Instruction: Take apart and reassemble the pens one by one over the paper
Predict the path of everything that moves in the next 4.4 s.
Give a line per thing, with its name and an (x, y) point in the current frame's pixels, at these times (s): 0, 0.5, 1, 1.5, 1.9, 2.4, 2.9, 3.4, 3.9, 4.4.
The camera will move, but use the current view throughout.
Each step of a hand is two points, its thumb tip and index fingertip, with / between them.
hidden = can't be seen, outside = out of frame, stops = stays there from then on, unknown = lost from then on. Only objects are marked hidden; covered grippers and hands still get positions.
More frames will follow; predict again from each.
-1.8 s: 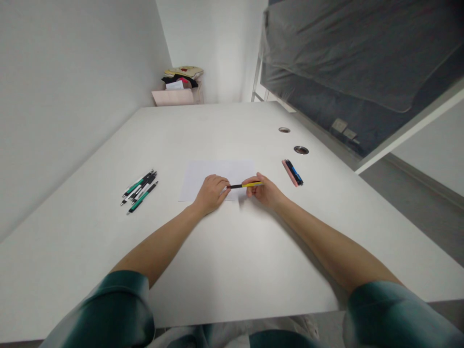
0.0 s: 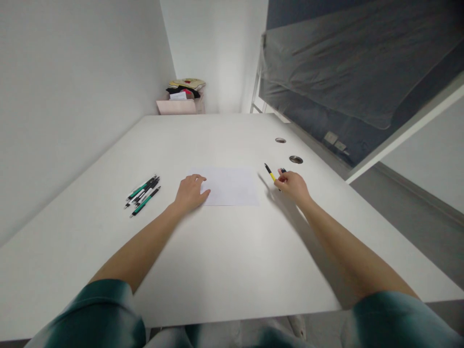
yellow and black pen: (273, 177) (281, 180) stops
left hand: (208, 190)/(206, 182) (199, 192)/(199, 188) (199, 192)/(199, 188) (199, 192)/(199, 189) (199, 192)/(199, 189) (199, 199)/(199, 192) (199, 199)/(200, 192) (194, 191)/(193, 187) (160, 187)/(157, 186) (166, 182)/(166, 182)
right hand: (277, 183)/(277, 185) (283, 186)/(286, 189) (286, 186)/(287, 188) (287, 184)/(286, 184) (287, 181)/(287, 183) (246, 194)/(245, 187) (254, 193)/(247, 188) stops

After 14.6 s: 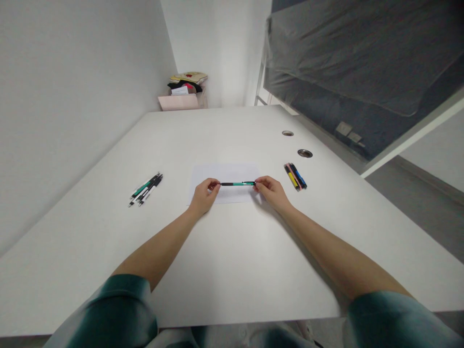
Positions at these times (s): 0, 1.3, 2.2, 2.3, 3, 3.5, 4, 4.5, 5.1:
green and black pen: (238, 184) (246, 195) (248, 194) (248, 195) (248, 195) (251, 193) (262, 184) (255, 191) (250, 192)
thin ink refill: hidden hidden hidden hidden hidden (229, 191) (224, 182) (229, 187) (237, 192)
left hand: (218, 186)/(219, 185) (227, 193)/(229, 193) (227, 195)/(230, 192) (226, 195)/(230, 194) (229, 194)/(230, 196) (229, 194)/(233, 191) (214, 185)/(218, 184) (219, 188)/(222, 187) (228, 193)/(230, 192)
right hand: (255, 183)/(256, 184) (246, 196)/(241, 195) (246, 196)/(241, 195) (246, 197)/(242, 194) (246, 197)/(242, 195) (248, 196)/(243, 193) (262, 189)/(258, 185) (255, 193)/(249, 190) (246, 195)/(243, 196)

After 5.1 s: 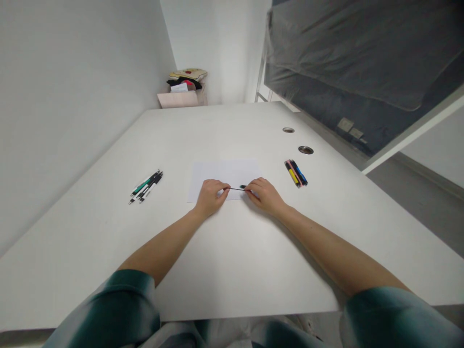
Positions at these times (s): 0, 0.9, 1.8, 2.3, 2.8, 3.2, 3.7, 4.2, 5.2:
left hand: (228, 189)/(230, 189) (235, 195)/(237, 193) (227, 194)/(224, 185) (223, 193)/(219, 182) (222, 193)/(217, 181) (222, 192)/(217, 181) (233, 202)/(233, 186) (236, 202)/(236, 190) (230, 195)/(231, 197)
right hand: (246, 192)/(243, 193) (242, 195)/(240, 197) (250, 192)/(250, 188) (253, 193)/(253, 183) (252, 194)/(252, 183) (252, 194)/(252, 184) (249, 194)/(248, 183) (247, 198)/(245, 193) (245, 195)/(242, 198)

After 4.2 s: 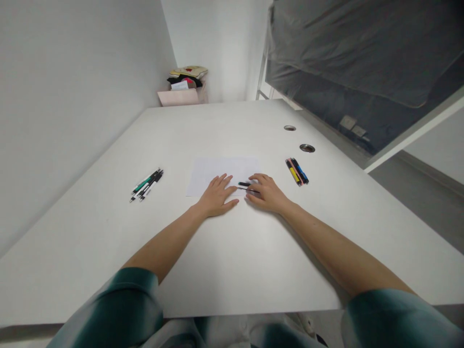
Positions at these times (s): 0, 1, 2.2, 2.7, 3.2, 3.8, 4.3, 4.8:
left hand: (237, 200)/(237, 189) (231, 194)/(232, 195) (236, 195)/(238, 190) (224, 188)/(226, 189) (232, 190)/(234, 190) (234, 191)/(238, 190) (236, 193)/(240, 191) (231, 191)/(234, 191)
right hand: (248, 196)/(246, 192) (246, 194)/(243, 196) (247, 196)/(241, 193) (254, 187)/(247, 187) (249, 190)/(243, 190) (248, 191)/(241, 191) (247, 193)/(241, 194) (254, 185)/(249, 183)

